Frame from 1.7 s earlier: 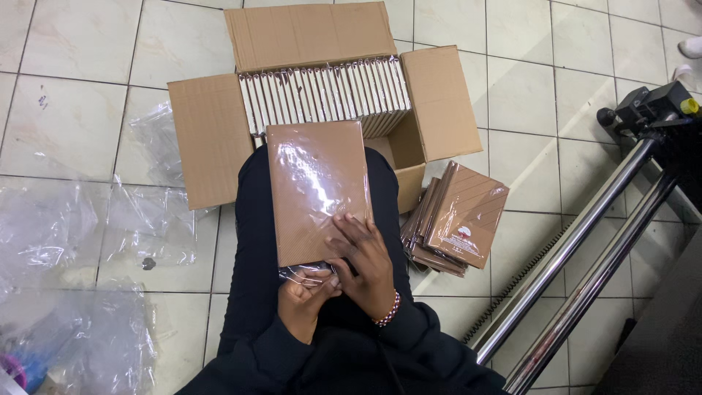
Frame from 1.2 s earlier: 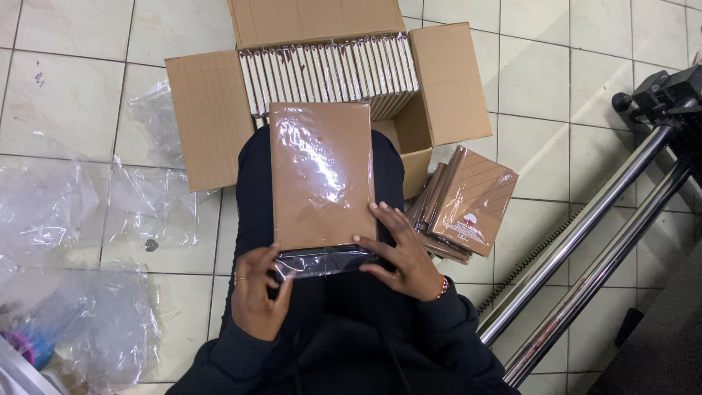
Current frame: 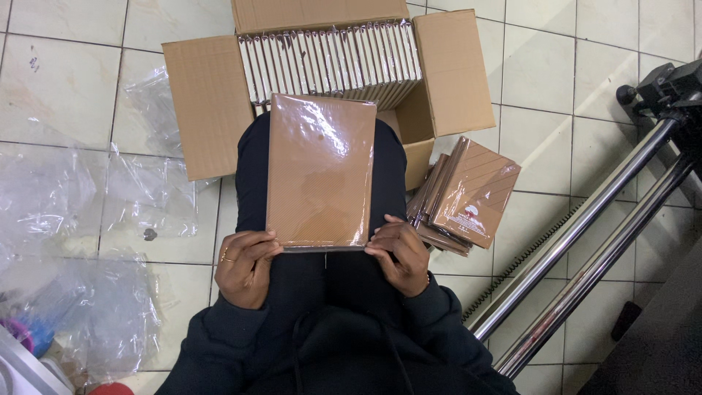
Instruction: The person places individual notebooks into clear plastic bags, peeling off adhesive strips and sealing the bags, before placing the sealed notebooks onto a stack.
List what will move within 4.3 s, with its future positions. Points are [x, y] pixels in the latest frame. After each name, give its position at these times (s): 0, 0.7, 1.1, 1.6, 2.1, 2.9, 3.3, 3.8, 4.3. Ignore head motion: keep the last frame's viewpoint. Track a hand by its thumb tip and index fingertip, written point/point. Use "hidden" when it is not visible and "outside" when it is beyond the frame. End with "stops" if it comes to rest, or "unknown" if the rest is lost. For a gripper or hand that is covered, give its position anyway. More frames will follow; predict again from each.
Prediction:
brown notebook in clear plastic bag: [320, 172] [326, 170] [330, 162] [333, 165] [342, 168] [298, 260] [321, 211] [481, 170] [483, 193]
left hand: [280, 241]/[279, 243] [285, 240]/[282, 246] [289, 224]/[287, 236] [269, 212]/[265, 228] [328, 241]/[340, 227] [218, 310]/[217, 304] [283, 215]/[255, 193] [380, 236]/[383, 243] [381, 230]/[385, 238]
right hand: [368, 246]/[368, 244] [387, 228]/[386, 235] [386, 212]/[389, 219] [397, 205]/[397, 211] [401, 203]/[402, 208] [441, 283]/[457, 270] [374, 248]/[375, 242] [503, 216]/[500, 201] [486, 220]/[521, 208]

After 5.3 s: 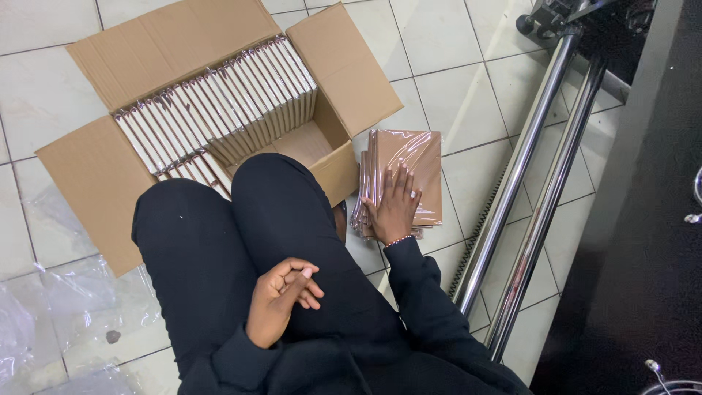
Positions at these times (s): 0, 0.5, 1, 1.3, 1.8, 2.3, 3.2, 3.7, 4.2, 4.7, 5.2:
bunch of clear plastic bags: outside outside outside outside outside outside outside [33, 377] [85, 361] [69, 356] [43, 348]
left hand: [310, 269]/[320, 271] [298, 281]/[309, 277] [179, 281]/[175, 272] [202, 277]/[205, 268] [125, 277]/[102, 273] [149, 377]/outside [149, 393]/outside [157, 335]/[157, 334] outside/[136, 375] unknown
right hand: [362, 196]/[390, 167] [363, 197]/[399, 165] [287, 224]/[298, 183] [223, 275]/[208, 228] [216, 272]/[206, 231] [218, 268]/[205, 236] [217, 258]/[208, 232] [220, 262]/[210, 233] stops

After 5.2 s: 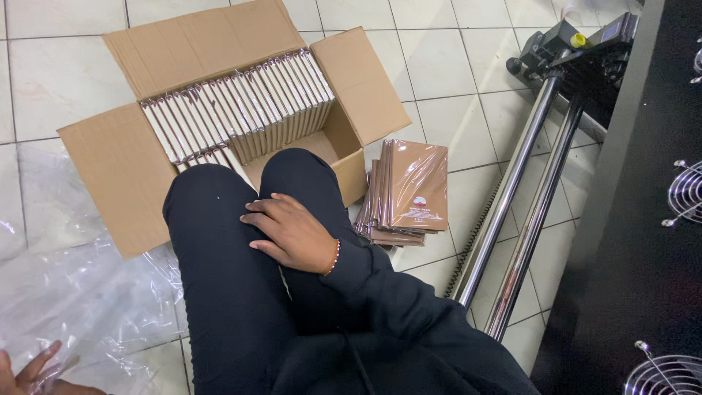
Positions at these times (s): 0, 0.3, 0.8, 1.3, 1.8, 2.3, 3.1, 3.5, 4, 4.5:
clear plastic bag: hidden hidden [175, 184] [237, 185] [235, 218] [283, 266] [302, 195] [286, 207] [250, 210] [219, 237]
bunch of clear plastic bags: [88, 307] [92, 302] [108, 305] [96, 323] [84, 342] stops
left hand: [83, 386]/[10, 347] [130, 352]/[146, 332] [157, 376]/[155, 348] unknown
right hand: [251, 244]/[243, 220] [219, 300]/[180, 268] [211, 266]/[213, 264] [245, 228]/[257, 217] [270, 247]/[278, 243] [320, 274]/[321, 279] [340, 237]/[345, 233] [341, 268]/[332, 245] [313, 250]/[314, 252] [275, 310]/[274, 279]

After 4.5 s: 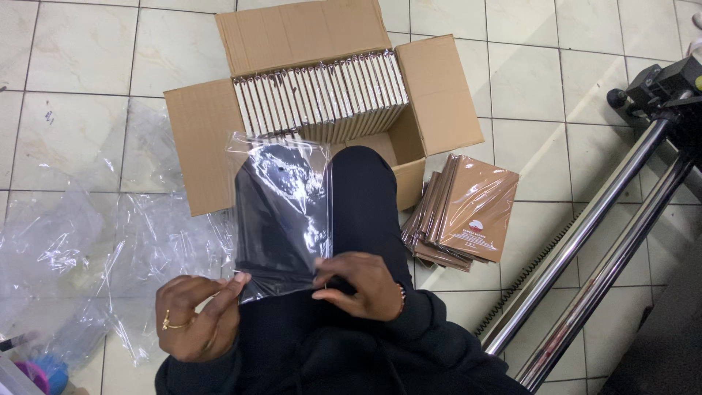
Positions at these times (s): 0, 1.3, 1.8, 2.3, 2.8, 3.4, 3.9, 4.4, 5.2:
brown notebook with white logo: [300, 147] [300, 147] [309, 146] [365, 113] [348, 223] [341, 281] [352, 268] [361, 241] [335, 233]
clear plastic bag: [283, 214] [119, 200] [217, 153] [237, 170] [236, 164] [242, 168] [259, 174] [247, 144] [245, 139]
left hand: [237, 270]/[238, 279] [197, 264]/[183, 241] [217, 200]/[221, 188] [224, 198]/[229, 198] [192, 209]/[190, 209] [268, 214]/[274, 205] [301, 220]/[302, 201] [270, 235]/[286, 206] [273, 232]/[277, 224]
right hand: [317, 295]/[323, 266] [319, 171]/[320, 152] [316, 176]/[318, 154] [379, 143]/[389, 138] [315, 315]/[302, 292] [384, 258]/[377, 233] [401, 261]/[398, 235] [415, 248]/[420, 221] [383, 251]/[396, 227]

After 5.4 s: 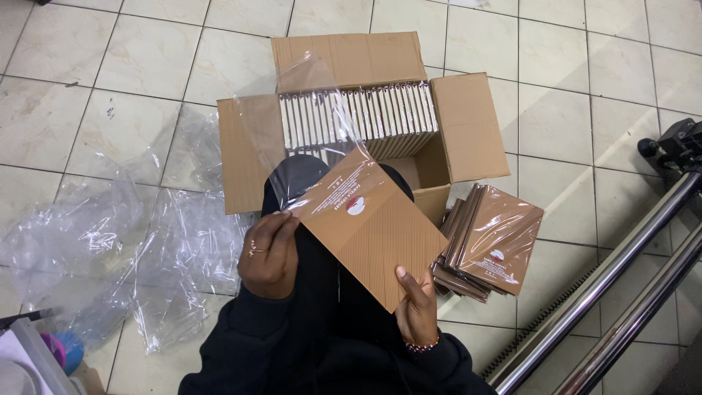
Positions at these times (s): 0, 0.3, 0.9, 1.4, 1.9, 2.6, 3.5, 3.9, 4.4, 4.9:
brown notebook with white logo: [369, 229] [369, 229] [353, 233] [346, 234] [348, 234] [345, 223] [350, 215] [351, 216] [381, 210] [364, 221]
clear plastic bag: [298, 132] [314, 141] [295, 156] [281, 161] [298, 174] [332, 205] [348, 207] [348, 209] [381, 204] [365, 215]
left hand: [293, 221]/[297, 219] [305, 233]/[311, 227] [318, 229]/[325, 206] [321, 211]/[323, 206] [342, 228]/[345, 223] [370, 254]/[375, 240] [384, 271]/[384, 267] [384, 279]/[385, 270] [370, 294]/[369, 280] [350, 283]/[357, 270]
right hand: [399, 269]/[413, 254] [394, 274]/[415, 269] [365, 279]/[383, 242] [355, 277]/[372, 267] [359, 278]/[372, 245] [369, 282]/[392, 285] [371, 274]/[374, 256] [373, 273]/[379, 270] [377, 284]/[384, 260] [360, 286]/[355, 277]

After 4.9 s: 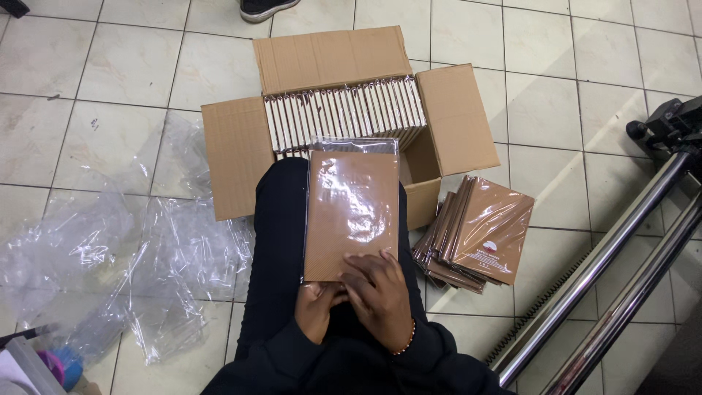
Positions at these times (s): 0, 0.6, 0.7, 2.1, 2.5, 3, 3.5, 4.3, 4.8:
brown notebook with white logo: [351, 217] [352, 197] [351, 198] [345, 212] [345, 203] [352, 193] [350, 197] [365, 231] [355, 320]
clear plastic bag: [351, 211] [352, 205] [351, 205] [345, 214] [345, 203] [352, 193] [350, 197] [365, 231] [355, 320]
left hand: [341, 280]/[347, 266] [348, 276]/[355, 283] [348, 276]/[353, 284] [313, 284]/[309, 284] [311, 264]/[307, 274] [312, 246]/[299, 256] [297, 260]/[305, 252] [338, 289]/[349, 275] [342, 371]/[320, 337]
right hand: [348, 283]/[343, 274] [357, 253]/[358, 239] [353, 255]/[357, 238] [397, 267]/[396, 270] [392, 253]/[394, 261] [399, 243]/[398, 258] [396, 243]/[397, 258] [414, 291]/[423, 270] [423, 318]/[407, 306]

